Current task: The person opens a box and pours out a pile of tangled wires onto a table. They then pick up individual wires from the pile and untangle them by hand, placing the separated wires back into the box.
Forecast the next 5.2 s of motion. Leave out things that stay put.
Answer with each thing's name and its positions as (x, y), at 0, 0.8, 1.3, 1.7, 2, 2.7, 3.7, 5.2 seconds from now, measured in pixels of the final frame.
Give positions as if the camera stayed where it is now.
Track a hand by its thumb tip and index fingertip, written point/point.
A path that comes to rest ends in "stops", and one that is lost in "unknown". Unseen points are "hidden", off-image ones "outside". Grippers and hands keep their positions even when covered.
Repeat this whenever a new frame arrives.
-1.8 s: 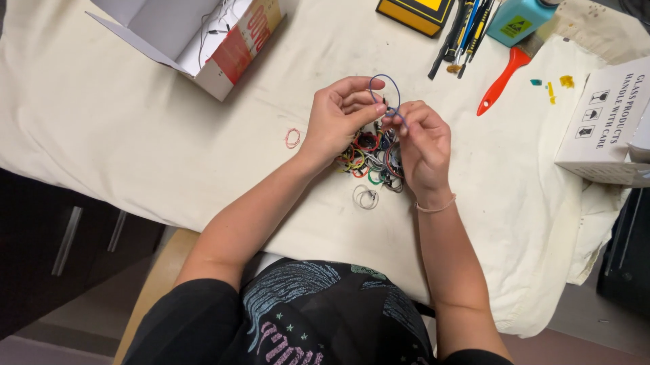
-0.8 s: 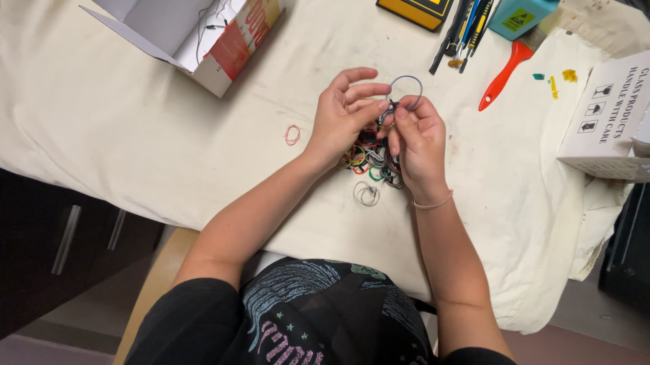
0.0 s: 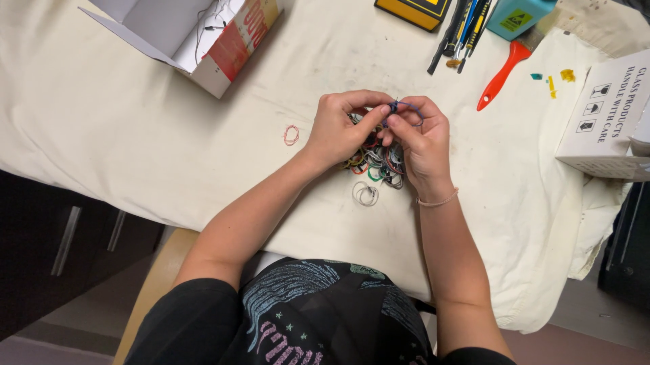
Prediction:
blue jumper wire: (394, 108) (401, 109) (397, 97) (409, 101) (390, 107) (392, 117) (402, 110) (392, 113)
left hand: (386, 108)/(395, 101) (389, 109)/(393, 103) (365, 83)/(370, 81) (376, 94)/(377, 81) (386, 106)/(390, 99) (388, 116)/(391, 125) (391, 116)/(398, 112) (390, 116)/(392, 117)
right hand: (392, 115)/(400, 108) (399, 112)/(407, 112) (406, 107)/(414, 106) (418, 101)/(423, 100) (400, 110)/(398, 107) (407, 103)/(402, 105) (428, 102)/(427, 101) (395, 116)/(403, 105)

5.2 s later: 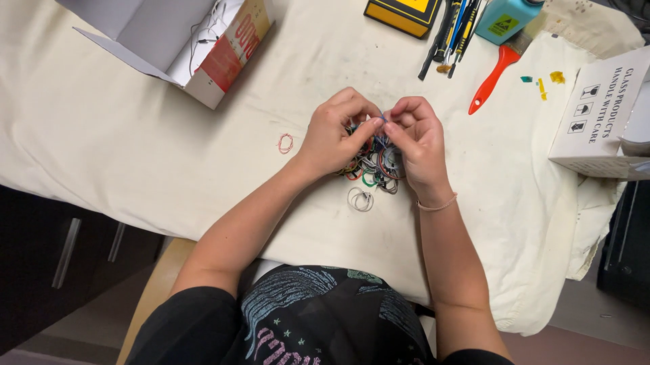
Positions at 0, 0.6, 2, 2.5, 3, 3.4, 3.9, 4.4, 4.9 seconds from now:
blue jumper wire: (384, 119) (399, 134) (377, 107) (318, 84) (257, 59) (207, 40) stops
thin pink wire: (285, 143) (285, 143) (285, 143) (285, 143) (285, 143) (296, 133) (381, 113) stops
left hand: (381, 121)/(383, 123) (318, 64)/(324, 108) (366, 120)/(381, 107) (207, 12)/(197, 33) unknown
right hand: (387, 122)/(395, 111) (412, 134)/(410, 116) (393, 119)/(390, 114) (395, 123)/(391, 107) (376, 136)/(373, 119) (381, 129)/(376, 109) (388, 117)/(389, 111) (391, 115)/(394, 113) (397, 112)/(397, 114)

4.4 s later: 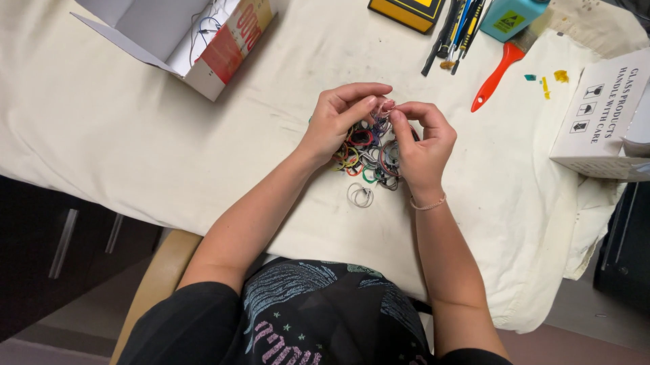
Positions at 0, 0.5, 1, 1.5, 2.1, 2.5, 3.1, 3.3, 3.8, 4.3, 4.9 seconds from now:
thin pink wire: (385, 108) (383, 111) (384, 112) (384, 111) (388, 117) (377, 117) (377, 107) (377, 106) (380, 113) (387, 119) (389, 121)
left hand: (382, 101)/(391, 91) (381, 106)/(383, 99) (378, 108)/(383, 104) (381, 112)/(383, 107) (385, 114)/(388, 113) (377, 102)/(381, 102) (383, 108)/(385, 97) (384, 112)/(386, 97) (383, 115)/(387, 107) (389, 126)/(393, 111) (386, 126)/(391, 128)
right hand: (393, 111)/(396, 109) (399, 108)/(399, 109) (394, 113)/(396, 114) (391, 109)/(397, 105) (397, 114)/(394, 113) (384, 121)/(383, 118) (380, 117)/(385, 110) (381, 116)/(384, 114) (388, 114)/(390, 112) (384, 120)/(388, 120) (393, 130)/(395, 137)

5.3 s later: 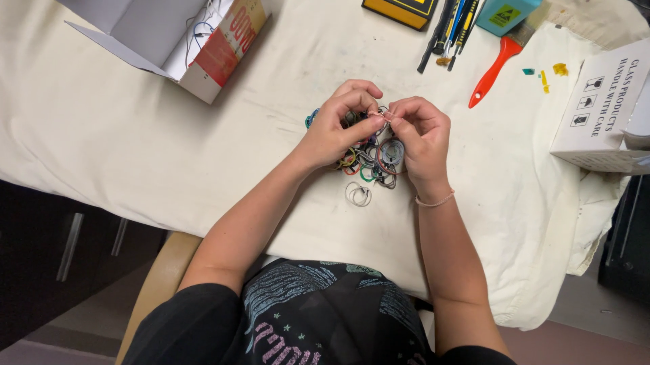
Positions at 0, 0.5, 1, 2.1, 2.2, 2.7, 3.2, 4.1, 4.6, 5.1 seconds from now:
thin pink wire: (385, 118) (392, 119) (387, 110) (382, 117) (379, 115) (386, 116) (385, 104) (385, 103) (390, 108) (383, 110)
left hand: (378, 120)/(377, 121) (385, 123)/(388, 121) (382, 112)/(384, 110) (378, 114)/(377, 104) (376, 114)/(376, 105) (379, 117)/(380, 110) (372, 107)/(374, 105) (374, 103)/(377, 104) (384, 114)/(385, 121) (380, 116)/(382, 109)
right hand: (392, 119)/(395, 123) (410, 111)/(411, 114) (393, 110)/(406, 102) (393, 120)/(389, 112) (388, 119)/(393, 105) (399, 108)/(396, 106) (439, 116)/(434, 125) (394, 109)/(390, 96) (385, 118)/(384, 113) (381, 116)/(385, 117)

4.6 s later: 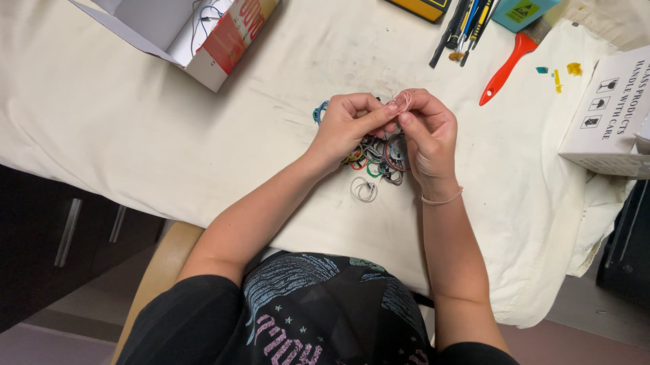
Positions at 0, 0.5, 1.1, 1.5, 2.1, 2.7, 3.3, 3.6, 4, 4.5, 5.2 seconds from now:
thin pink wire: (401, 102) (394, 105) (392, 96) (397, 98) (396, 103) (394, 110) (395, 98) (376, 74) (376, 74) (378, 87) (394, 89)
left hand: (397, 109)/(396, 115) (391, 110)/(394, 103) (386, 98)/(390, 98) (383, 97)/(390, 94) (381, 96)/(388, 97) (393, 113)/(395, 105) (382, 95)/(389, 90) (362, 83)/(364, 70) (342, 69)/(341, 58) (377, 94)/(380, 79) (379, 93)/(385, 88)
right hand: (398, 113)/(397, 108) (393, 111)/(397, 112) (385, 108)/(390, 100) (394, 109)/(411, 109) (406, 103)/(413, 101) (403, 104)/(401, 104) (393, 103)/(396, 94) (407, 102)/(403, 91) (386, 74)/(387, 67) (381, 73)/(388, 72) (397, 93)/(402, 71)

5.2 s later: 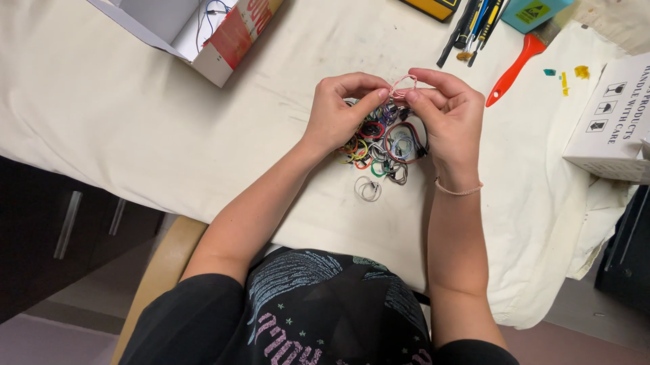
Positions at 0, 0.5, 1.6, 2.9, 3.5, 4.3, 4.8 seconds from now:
thin pink wire: (402, 87) (404, 92) (400, 92) (388, 90) (390, 91) (449, 108) (398, 92)
left hand: (387, 92)/(393, 86) (391, 94)/(395, 88) (388, 95)/(390, 91) (388, 90)/(390, 95) (374, 98)/(389, 66) (370, 69)/(374, 70) (388, 95)/(391, 92)
right hand: (405, 92)/(411, 69) (404, 100)/(415, 72) (399, 97)/(399, 98) (401, 104)/(402, 94) (404, 99)/(406, 100) (448, 106)/(441, 115) (410, 101)/(406, 103)

